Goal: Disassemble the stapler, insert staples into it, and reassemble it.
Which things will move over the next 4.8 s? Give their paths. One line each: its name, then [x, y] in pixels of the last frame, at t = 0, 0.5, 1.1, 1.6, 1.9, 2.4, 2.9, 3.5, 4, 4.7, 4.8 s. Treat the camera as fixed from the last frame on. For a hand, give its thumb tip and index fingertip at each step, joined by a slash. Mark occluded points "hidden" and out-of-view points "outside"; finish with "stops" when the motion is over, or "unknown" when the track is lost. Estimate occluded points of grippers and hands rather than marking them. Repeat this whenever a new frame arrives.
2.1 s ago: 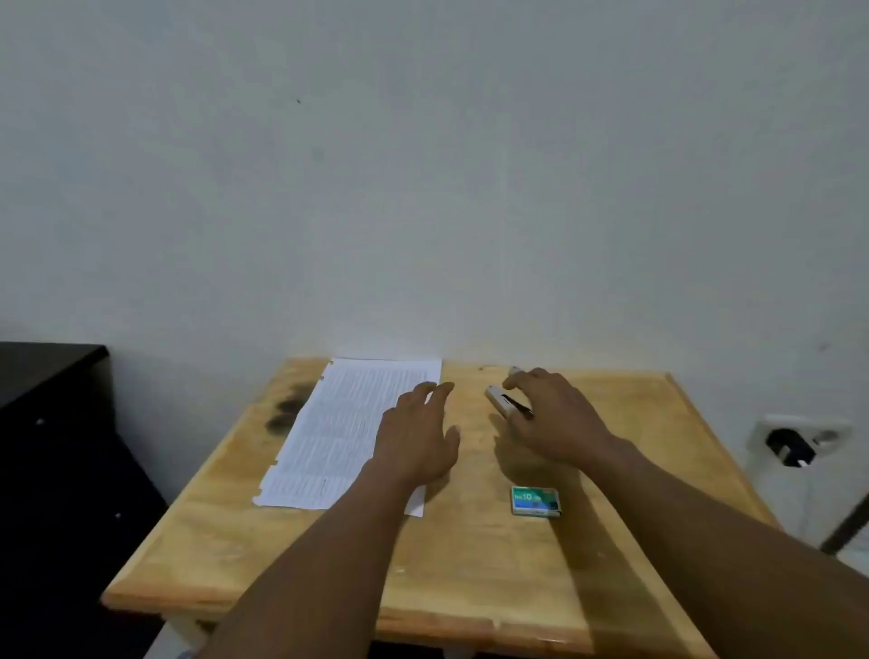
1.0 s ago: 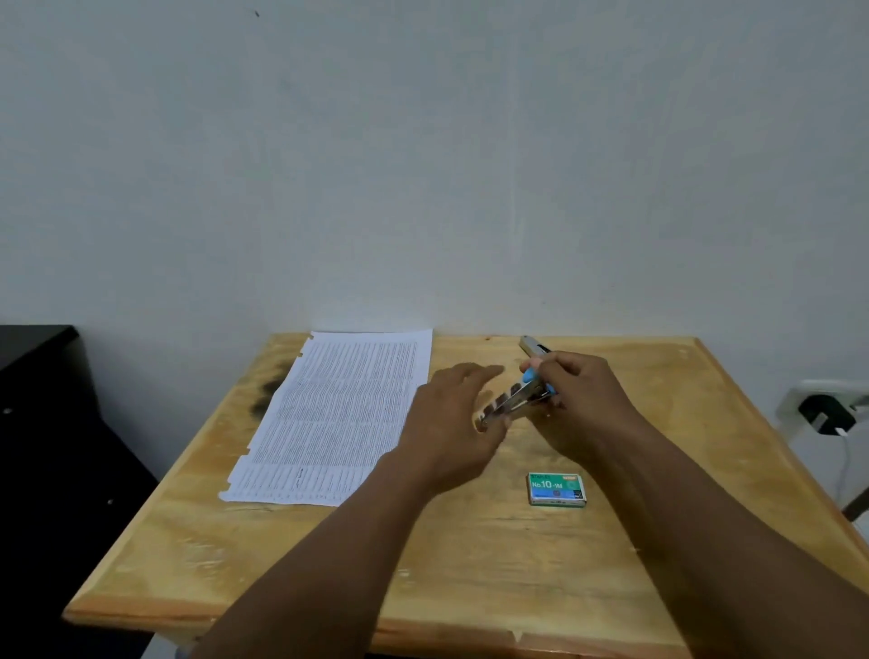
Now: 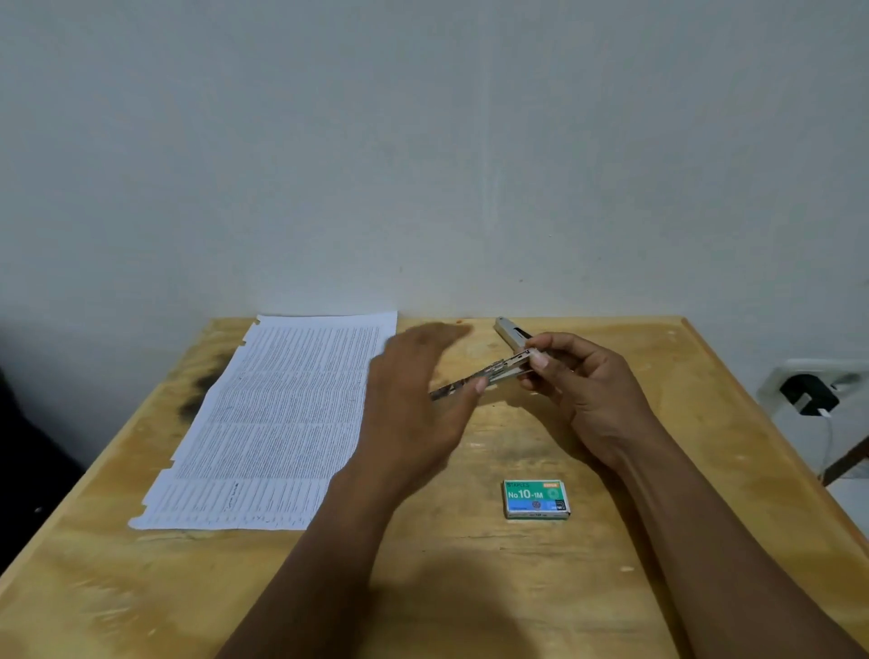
blue-tipped silver stapler: [482, 376] [492, 365] [487, 372] [474, 366] [477, 370] [497, 349] [537, 347] [474, 409] [445, 440] stops
green and blue staple box: [535, 499] [535, 499] [535, 499] [535, 499] [535, 499] [535, 499] [535, 499] [535, 499] [535, 499] [520, 483] [521, 483]
left hand: [479, 379]/[463, 322] [496, 381]/[520, 335] [487, 354]/[478, 359] [482, 380]/[474, 377] [490, 384]/[481, 377] [468, 369]/[476, 368] [493, 338]/[502, 343] [469, 403]/[465, 381] [487, 421]/[485, 379] [517, 501]/[514, 457] [513, 498]/[506, 457]
right hand: [533, 359]/[527, 346] [529, 358]/[518, 345] [526, 359]/[518, 348] [540, 355]/[529, 341] [537, 358]/[530, 343] [536, 344]/[532, 329] [546, 332]/[523, 348] [530, 413]/[516, 380] [529, 484]/[547, 471] [533, 481]/[544, 473] [538, 478]/[544, 471]

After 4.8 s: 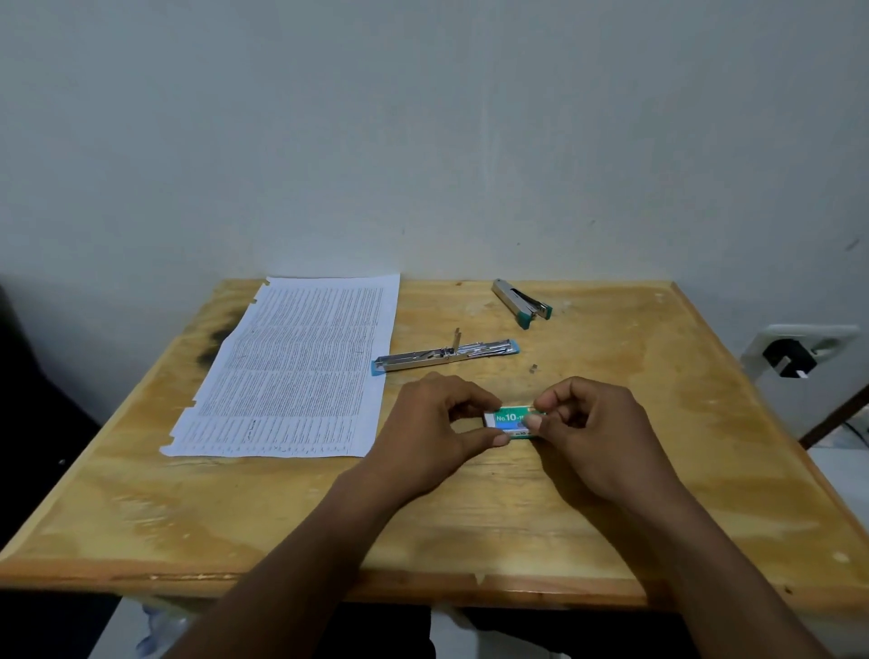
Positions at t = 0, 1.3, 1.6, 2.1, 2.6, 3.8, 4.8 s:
blue-tipped silver stapler: [448, 356] [448, 356] [448, 356] [448, 356] [451, 334] stops
green and blue staple box: [513, 421] [487, 418] [482, 422] [525, 421] stops
small strip of staples: hidden hidden hidden hidden [481, 328] [468, 345] [467, 346]
left hand: [505, 433]/[500, 398] [485, 430]/[485, 382] [483, 429]/[481, 377] [488, 421]/[480, 370] [463, 353]/[456, 338] stops
right hand: [528, 415]/[533, 409] [483, 407]/[499, 411] [466, 414]/[496, 401] [515, 370]/[517, 370] [482, 329]/[476, 320] [472, 339]/[463, 334] [473, 339]/[464, 337]

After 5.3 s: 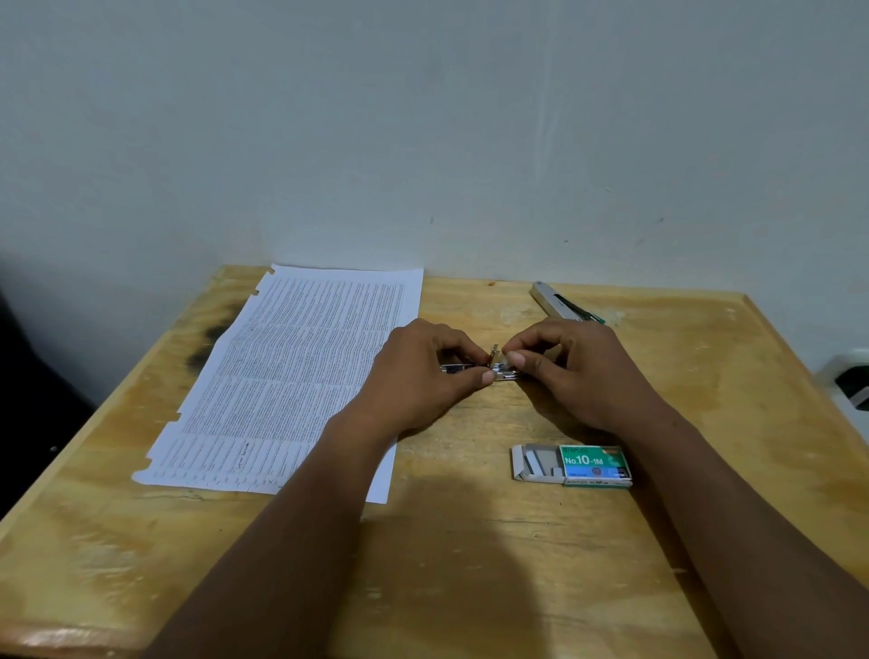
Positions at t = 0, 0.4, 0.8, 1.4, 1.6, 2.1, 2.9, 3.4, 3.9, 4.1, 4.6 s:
blue-tipped silver stapler: [493, 372] [493, 371] [493, 371] [493, 372] [493, 372] [494, 371] [502, 368] [502, 367] [510, 341] [506, 331] [520, 335]
left hand: [495, 371]/[488, 359] [494, 372]/[487, 359] [495, 371]/[488, 360] [496, 372]/[489, 359] [495, 371]/[488, 359] [495, 371]/[488, 358] [494, 369]/[494, 353] [491, 373]/[493, 351] [469, 332]/[486, 323] [479, 328]/[466, 298] [484, 311]/[489, 310]
right hand: [511, 354]/[500, 349] [508, 359]/[497, 353] [510, 359]/[499, 355] [510, 357]/[501, 355] [511, 356]/[500, 352] [506, 362]/[495, 355] [524, 358]/[493, 337] [519, 369]/[519, 353] [530, 339]/[534, 327] [518, 342]/[527, 328] [522, 334]/[516, 313]

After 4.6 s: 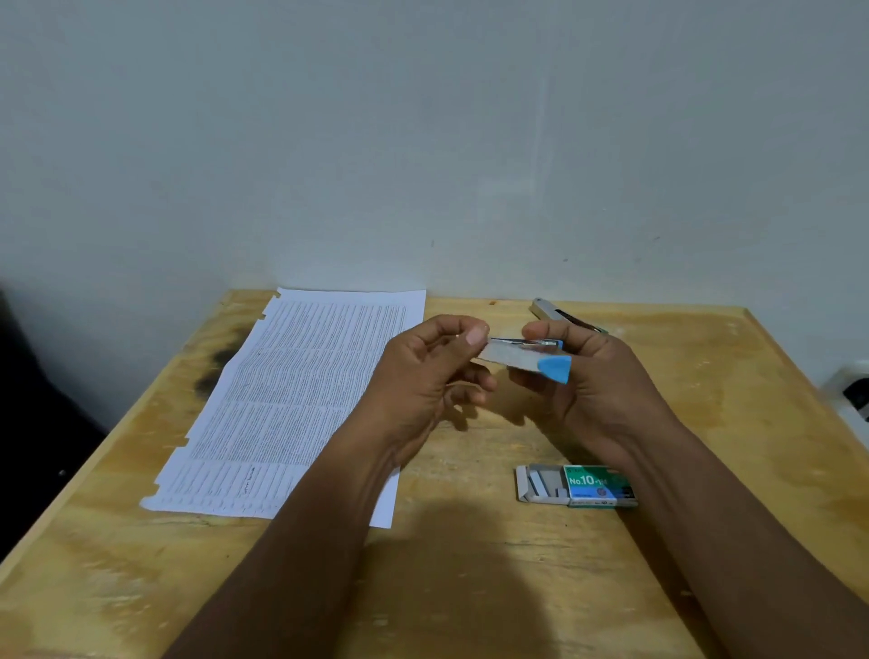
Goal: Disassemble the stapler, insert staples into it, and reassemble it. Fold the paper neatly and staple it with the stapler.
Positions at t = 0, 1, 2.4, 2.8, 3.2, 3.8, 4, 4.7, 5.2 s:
blue-tipped silver stapler: [521, 356] [569, 383] [636, 328] [642, 326] [600, 342] [602, 341] [596, 344] [592, 357] [594, 356]
printed white paper: [304, 401] [319, 403] [479, 383] [473, 339] [433, 335] [466, 350] [476, 336] [468, 370] [454, 343]
left hand: [485, 334]/[490, 332] [423, 348]/[422, 361] [362, 310]/[380, 305] [320, 262]/[387, 294] [389, 318]/[370, 290] [416, 322]/[397, 285] [428, 338]/[430, 308] [382, 291]/[429, 316] [422, 327]/[398, 295]
right hand: [523, 355]/[517, 334] [544, 334]/[534, 324] [584, 313]/[573, 335] [599, 305]/[579, 321] [560, 333]/[540, 336] [536, 320]/[524, 337] [540, 320]/[535, 299] [535, 328]/[534, 341] [538, 323]/[536, 334]

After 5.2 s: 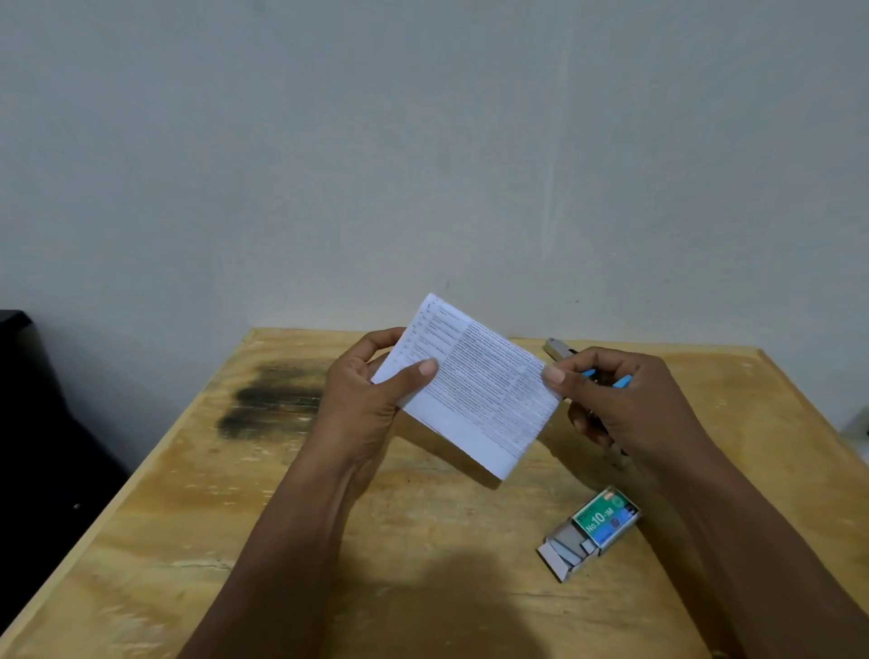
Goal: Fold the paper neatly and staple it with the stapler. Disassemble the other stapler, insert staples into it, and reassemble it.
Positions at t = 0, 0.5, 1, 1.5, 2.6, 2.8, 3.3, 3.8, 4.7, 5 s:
blue-tipped silver stapler: [610, 401] [602, 387] [573, 420] [556, 424] [479, 373] [470, 376] [478, 382] [482, 385] [513, 399] [513, 399]
green-tipped silver stapler: [559, 351] [559, 351] [559, 351] [559, 351] [559, 351] [559, 351] [559, 351] [559, 351] [569, 359] [565, 385]
printed white paper: [471, 386] [472, 327] [439, 302] [474, 324] [393, 360] [408, 363] [404, 370] [405, 372] [398, 368] [398, 368]
left hand: [441, 370]/[416, 338] [515, 392]/[497, 375] [468, 374]/[460, 358] [488, 396]/[479, 373] [388, 385]/[379, 344] [405, 398]/[410, 373] [421, 398]/[422, 372] [431, 401]/[422, 375] [485, 396]/[473, 355] [555, 389]/[543, 360]
right hand: [554, 368]/[551, 378] [545, 352]/[548, 366] [541, 377]/[518, 383] [520, 399]/[502, 397] [475, 373]/[496, 361] [465, 379]/[489, 368] [473, 381]/[491, 361] [471, 383]/[491, 359] [585, 352]/[581, 358] [574, 345]/[556, 374]

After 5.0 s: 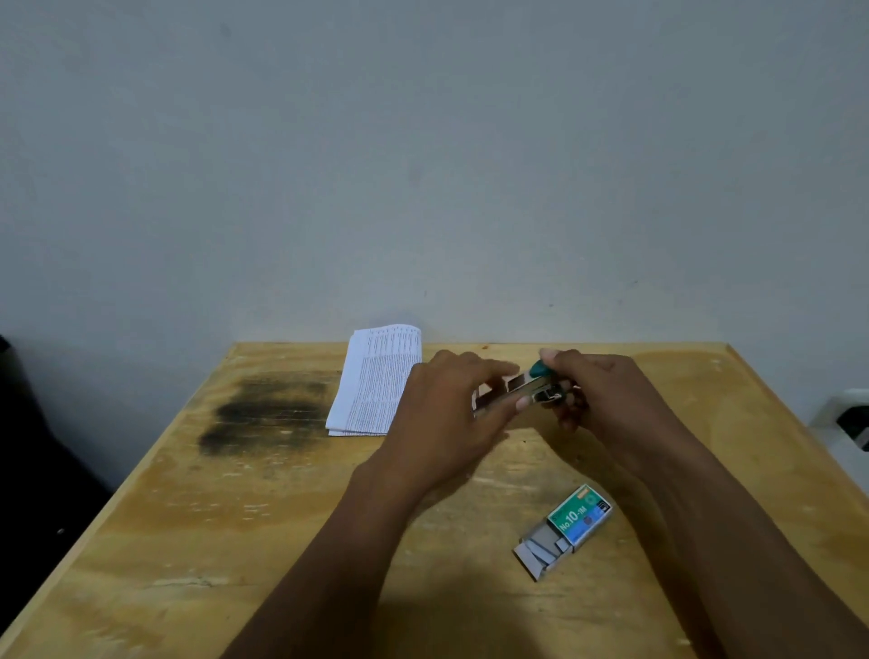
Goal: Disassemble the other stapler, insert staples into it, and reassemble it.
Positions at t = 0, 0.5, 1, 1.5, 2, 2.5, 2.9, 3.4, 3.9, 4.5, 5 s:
green-tipped silver stapler: [520, 390] [499, 387] [501, 389] [502, 395] [502, 386] [510, 387] [514, 387] [546, 372] [516, 375] [487, 444] [495, 449]
left hand: [526, 392]/[516, 364] [469, 360]/[473, 360] [498, 399]/[501, 353] [506, 402]/[525, 355] [493, 382]/[471, 386] [500, 399]/[489, 395] [505, 401]/[494, 395] [519, 373]/[518, 388] [489, 386]/[481, 388] [489, 436]/[475, 430] [490, 445]/[477, 436]
right hand: [543, 349]/[528, 377] [548, 361]/[537, 359] [551, 368]/[536, 363] [541, 374]/[527, 368] [554, 363]/[540, 354] [571, 362]/[549, 351] [557, 366]/[545, 349] [560, 347]/[551, 340] [554, 344]/[538, 366] [533, 471]/[526, 483] [522, 547]/[534, 555]

